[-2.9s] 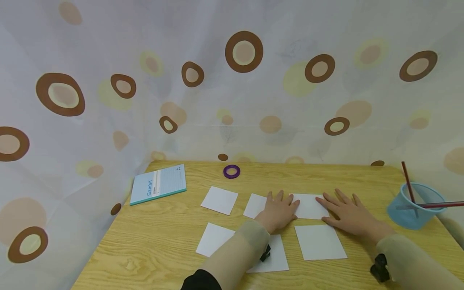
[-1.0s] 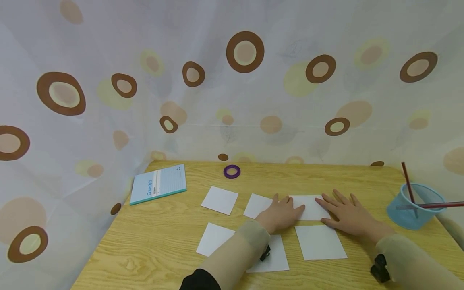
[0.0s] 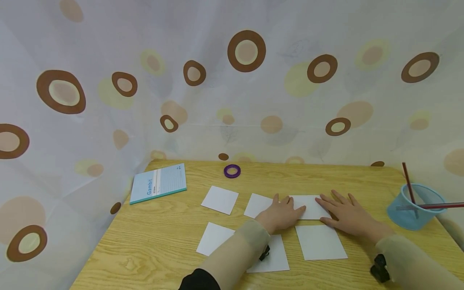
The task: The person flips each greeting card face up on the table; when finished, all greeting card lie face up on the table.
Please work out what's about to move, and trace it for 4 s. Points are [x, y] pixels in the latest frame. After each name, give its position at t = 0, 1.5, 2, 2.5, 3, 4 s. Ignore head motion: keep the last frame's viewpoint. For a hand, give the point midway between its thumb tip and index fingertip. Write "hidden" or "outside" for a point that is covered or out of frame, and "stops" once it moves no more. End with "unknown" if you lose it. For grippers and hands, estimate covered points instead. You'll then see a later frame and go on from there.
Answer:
greeting card with pink flowers: [311, 207] [311, 200] [311, 195] [310, 188] [311, 183] [307, 178]
left hand: [304, 210] [297, 200] [302, 194] [301, 189] [299, 186] [292, 179]
right hand: [319, 207] [323, 199] [325, 193] [329, 184] [331, 181] [330, 178]

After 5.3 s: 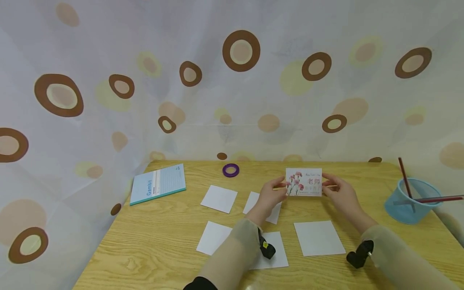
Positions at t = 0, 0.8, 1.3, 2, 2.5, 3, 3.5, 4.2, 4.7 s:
left hand: [290, 181] [289, 184] [288, 184] [287, 185] [287, 185] [287, 185] [287, 185] [287, 192] [288, 200]
right hand: [324, 179] [323, 182] [322, 183] [322, 186] [322, 187] [322, 187] [324, 188] [332, 198] [336, 203]

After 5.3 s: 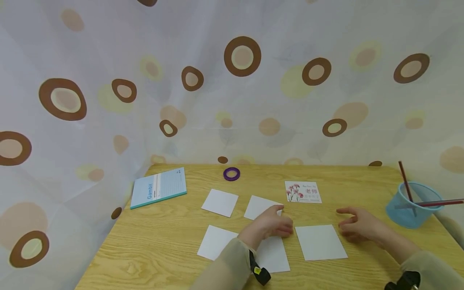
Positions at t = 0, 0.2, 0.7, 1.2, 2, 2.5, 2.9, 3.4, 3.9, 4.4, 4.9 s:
greeting card with red calligraphy: [320, 242] [320, 242] [320, 242] [321, 241] [317, 229] [316, 223] [316, 220] [315, 216] [313, 213] [313, 211] [312, 208]
left hand: [291, 211] [293, 213] [295, 215] [296, 214] [298, 215] [297, 209] [296, 207] [295, 203] stops
right hand: [340, 215] [340, 217] [338, 219] [338, 219] [338, 211] [335, 207] [335, 207] [334, 206] stops

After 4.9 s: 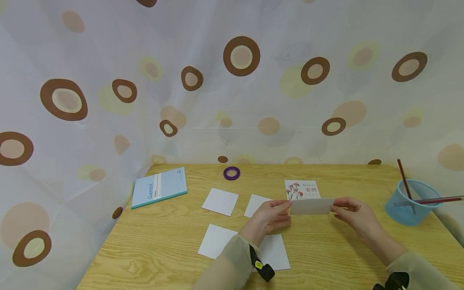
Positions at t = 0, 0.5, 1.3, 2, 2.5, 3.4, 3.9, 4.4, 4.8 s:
greeting card with red calligraphy: [312, 206] [313, 205] [312, 204] [311, 205] [311, 206] [311, 213] [312, 215] stops

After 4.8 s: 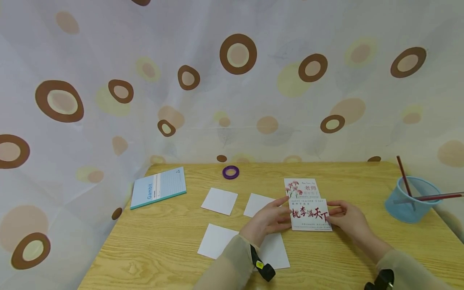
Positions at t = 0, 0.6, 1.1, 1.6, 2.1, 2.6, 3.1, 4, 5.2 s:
left hand: [293, 201] [292, 203] [292, 203] [291, 202] [291, 202] [289, 202] [278, 196] [259, 189] [248, 190]
right hand: [328, 208] [328, 209] [327, 209] [326, 208] [326, 208] [326, 207] [324, 200] [302, 196] [286, 201]

